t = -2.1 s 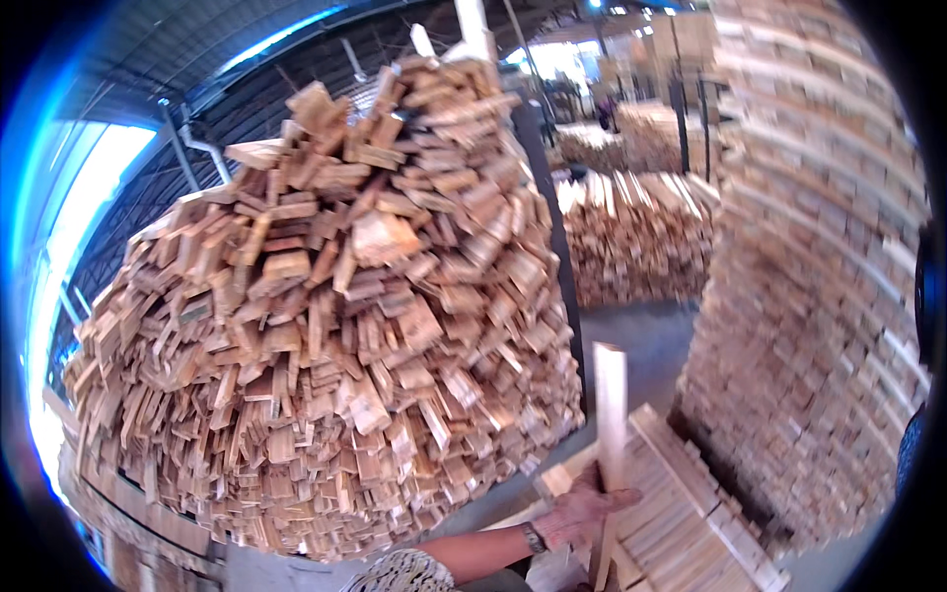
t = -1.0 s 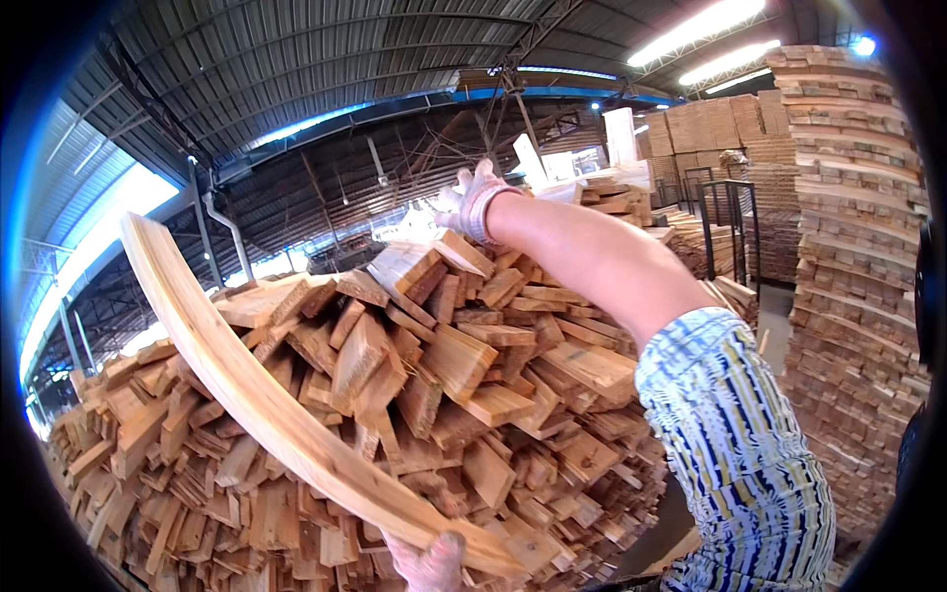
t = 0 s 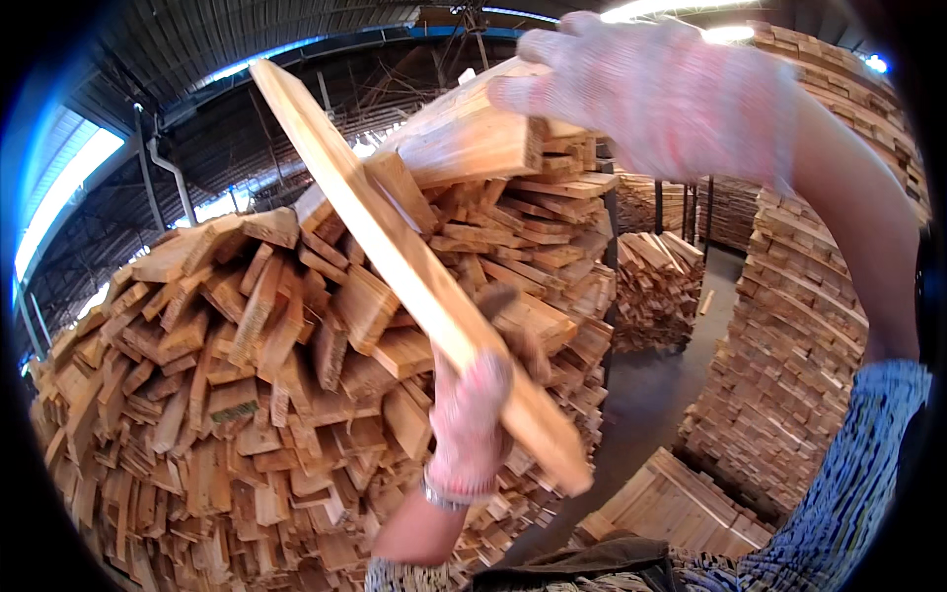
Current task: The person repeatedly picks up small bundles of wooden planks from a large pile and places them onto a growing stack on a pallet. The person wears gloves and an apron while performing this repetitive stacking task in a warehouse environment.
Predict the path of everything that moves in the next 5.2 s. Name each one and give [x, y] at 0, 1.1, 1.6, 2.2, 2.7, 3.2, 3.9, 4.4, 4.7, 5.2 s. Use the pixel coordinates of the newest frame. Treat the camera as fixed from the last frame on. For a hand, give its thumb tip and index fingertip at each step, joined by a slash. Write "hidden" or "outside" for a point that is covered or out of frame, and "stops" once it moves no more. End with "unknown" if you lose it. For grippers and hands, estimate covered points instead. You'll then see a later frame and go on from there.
long pale wooden plank: [407, 274] [422, 247] [420, 262] [467, 349] [657, 467] [687, 526] [683, 492] [640, 516] [639, 505] [624, 488]
bundle of wide wooden planks: [451, 141] [501, 165] [471, 240] [542, 342] [689, 439] [707, 529] [701, 506] [683, 537] [686, 541] [663, 539]
left hand: [489, 360]/[492, 300] [347, 220]/[387, 189] [446, 240]/[461, 236] [558, 434]/[529, 404] [671, 529]/[669, 509] [678, 537]/[690, 522] [681, 522]/[680, 519] [640, 534]/[624, 511] [638, 523]/[626, 502] [621, 508]/[611, 481]
right hand: [604, 107]/[502, 84] [494, 73]/[465, 138] [505, 225]/[502, 204] [595, 448]/[621, 345] [695, 525]/[722, 479] [688, 543]/[700, 525] [698, 528]/[710, 516] [679, 556]/[707, 547] [688, 558]/[716, 547] [677, 541]/[685, 540]

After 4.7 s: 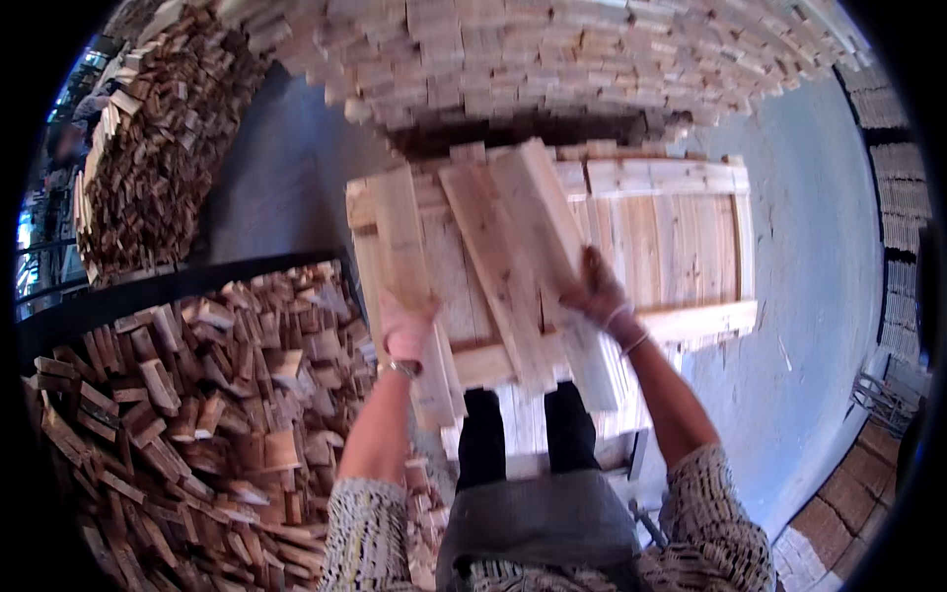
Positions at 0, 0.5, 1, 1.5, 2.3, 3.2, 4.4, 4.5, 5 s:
long pale wooden plank: [410, 289] [366, 293] [357, 294] [389, 291] [385, 290] [379, 290] [366, 293] [359, 292] [378, 288]
bundle of wide wooden planks: [533, 266] [481, 271] [455, 272] [485, 256] [465, 261] [457, 269] [535, 264] [507, 268] [500, 258]
left hand: [438, 309]/[391, 294] [395, 317]/[344, 297] [369, 313]/[345, 294] [503, 331]/[485, 299] [398, 315]/[367, 306] [390, 313]/[370, 306] [373, 312]/[357, 299] [374, 314]/[360, 300] [384, 312]/[369, 300]
right hand: [563, 298]/[591, 245] [520, 291]/[527, 258] [462, 302]/[486, 266] [504, 308]/[525, 266] [438, 305]/[475, 255] [538, 263]/[569, 238] [572, 279]/[583, 254] [568, 278]/[584, 252] [567, 283]/[593, 251]

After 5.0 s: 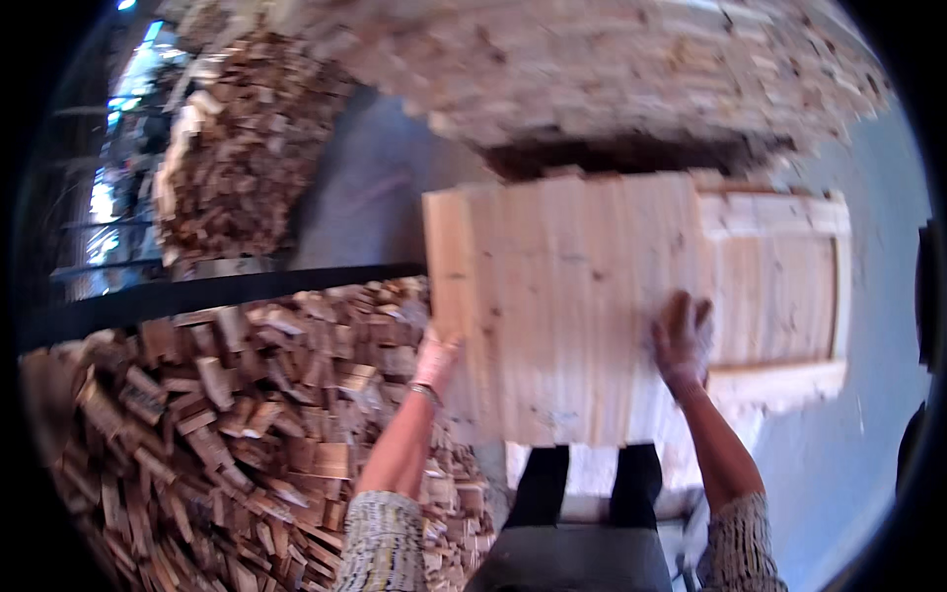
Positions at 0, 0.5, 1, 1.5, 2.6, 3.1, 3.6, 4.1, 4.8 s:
long pale wooden plank: [451, 311] [422, 340] [445, 322] stops
bundle of wide wooden planks: [584, 311] [517, 420] stops
left hand: [455, 338]/[441, 323] [500, 363]/[464, 346] [481, 579]/[465, 550] [348, 591]/[329, 552] outside outside/[266, 552] outside/[207, 562] unknown
right hand: [653, 328]/[684, 294] [642, 370]/[664, 322] unknown

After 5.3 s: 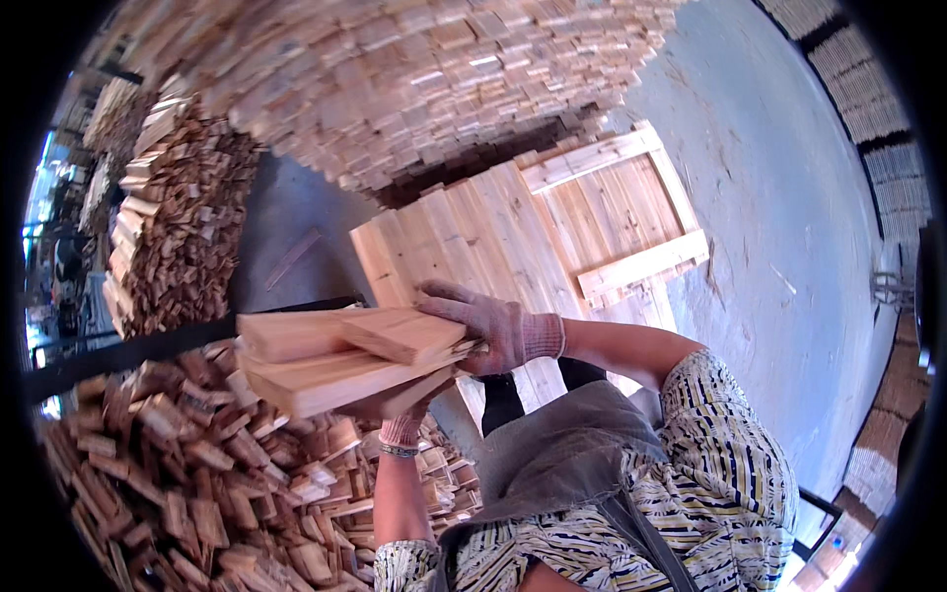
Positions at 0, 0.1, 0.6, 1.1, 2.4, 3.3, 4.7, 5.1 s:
bundle of wooden planks: [363, 352] [399, 343] [477, 241] [566, 238] [526, 249] [593, 227] [612, 205] [629, 219]
left hand: [407, 376]/[413, 352] [420, 368]/[425, 347] [494, 304]/[467, 268] [527, 262]/[499, 252] [474, 298]/[454, 308] [491, 300]/[453, 314] [511, 293]/[461, 265] [530, 268]/[496, 255]
right hand: [458, 373]/[421, 304] [474, 361]/[453, 299] [529, 294]/[513, 263] [611, 228]/[619, 205] [570, 235]/[586, 209] [619, 224]/[630, 209] [638, 207]/[652, 187] [598, 238]/[609, 217]

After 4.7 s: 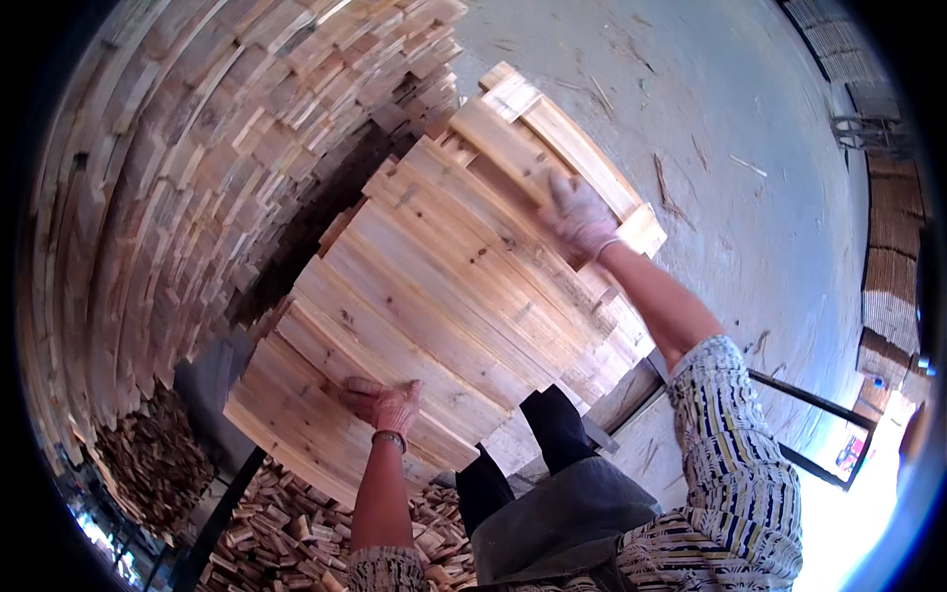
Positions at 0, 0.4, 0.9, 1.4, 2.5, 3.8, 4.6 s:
bundle of wooden planks: [496, 237] [525, 261] [506, 226] [525, 218] stops
left hand: [415, 391]/[344, 390] [415, 376]/[370, 374] [469, 391]/[422, 354] [478, 392]/[436, 367] outside unknown
right hand: [538, 223]/[552, 176] [481, 328]/[492, 269] [579, 226]/[587, 179] [525, 235]/[529, 196] unknown

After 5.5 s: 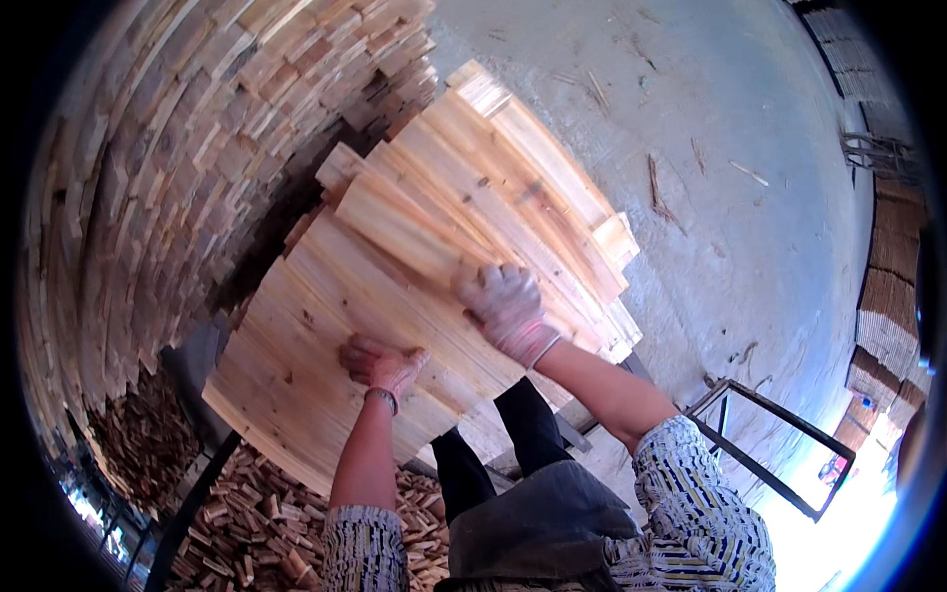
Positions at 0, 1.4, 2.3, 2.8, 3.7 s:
bundle of narrow wooden planks: [422, 259] [438, 261] [369, 505] [429, 483] [310, 501]
narrow wooden plank: hidden [683, 291] [567, 344] [592, 343] [453, 274]
left hand: [423, 353]/[348, 340] [475, 238]/[416, 270] [357, 513]/[360, 495] [415, 487]/[418, 475] [338, 494]/[315, 490]
right hand: [479, 309]/[468, 263] [653, 320]/[651, 286] [583, 308]/[563, 305] [620, 301]/[590, 312] [511, 307]/[500, 252]

